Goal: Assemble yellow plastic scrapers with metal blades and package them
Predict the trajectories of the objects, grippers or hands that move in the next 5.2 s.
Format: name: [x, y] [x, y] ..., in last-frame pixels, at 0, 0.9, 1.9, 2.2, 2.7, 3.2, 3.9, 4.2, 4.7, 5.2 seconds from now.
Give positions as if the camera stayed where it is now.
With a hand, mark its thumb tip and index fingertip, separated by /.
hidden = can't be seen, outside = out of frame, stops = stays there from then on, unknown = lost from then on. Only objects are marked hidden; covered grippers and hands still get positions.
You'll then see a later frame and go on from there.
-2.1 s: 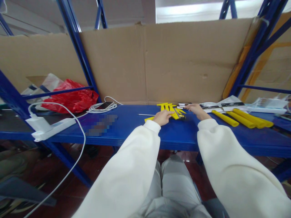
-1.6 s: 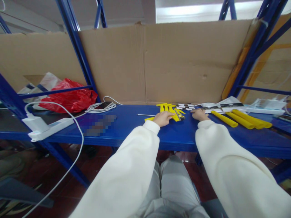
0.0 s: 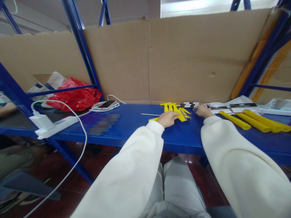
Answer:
yellow plastic scraper: [169, 118] [169, 117] [169, 118] [169, 117] [168, 116] [168, 116] [167, 116] [166, 116] [166, 116] [167, 111]
left hand: [176, 117]/[180, 115] [176, 118]/[179, 116] [176, 118]/[179, 116] [175, 117]/[179, 115] [174, 114]/[177, 112] [174, 116]/[177, 108] [171, 115]/[176, 109] [172, 115]/[176, 109] [172, 115]/[176, 109] [173, 110]/[177, 102]
right hand: [196, 111]/[192, 109] [190, 112]/[190, 113] [178, 111]/[179, 113] [179, 109]/[178, 106] [176, 110]/[180, 111] [175, 110]/[179, 111] [204, 109]/[202, 108] [203, 114]/[200, 114] stops

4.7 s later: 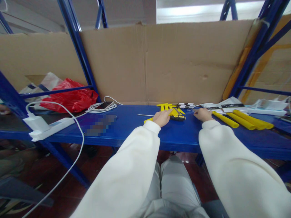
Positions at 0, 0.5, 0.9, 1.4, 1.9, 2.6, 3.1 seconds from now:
yellow plastic scraper: [163, 116] [163, 112] [158, 111] [164, 119] [164, 119] [164, 118] [160, 118]
left hand: [168, 116]/[172, 109] [168, 110]/[172, 103] [162, 104]/[161, 103] [170, 113]/[170, 112] [170, 113]/[170, 112] [171, 112]/[170, 110] [163, 111]/[162, 109]
right hand: [194, 114]/[193, 115] [195, 114]/[194, 114] [195, 114]/[193, 114] [175, 107]/[176, 109] [169, 110]/[173, 111] [171, 108]/[172, 105] [176, 121]/[178, 116]

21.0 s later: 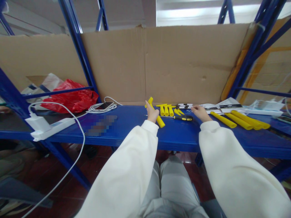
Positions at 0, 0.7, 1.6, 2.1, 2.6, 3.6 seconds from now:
yellow plastic scraper: [156, 113] [161, 114] [167, 115] stops
left hand: [158, 111]/[148, 100] [163, 114]/[166, 106] [167, 116]/[173, 108] stops
right hand: [189, 108]/[190, 109] [194, 113]/[191, 110] [190, 113]/[186, 111] [188, 113]/[188, 114] [184, 110]/[186, 111] [174, 109]/[175, 108]

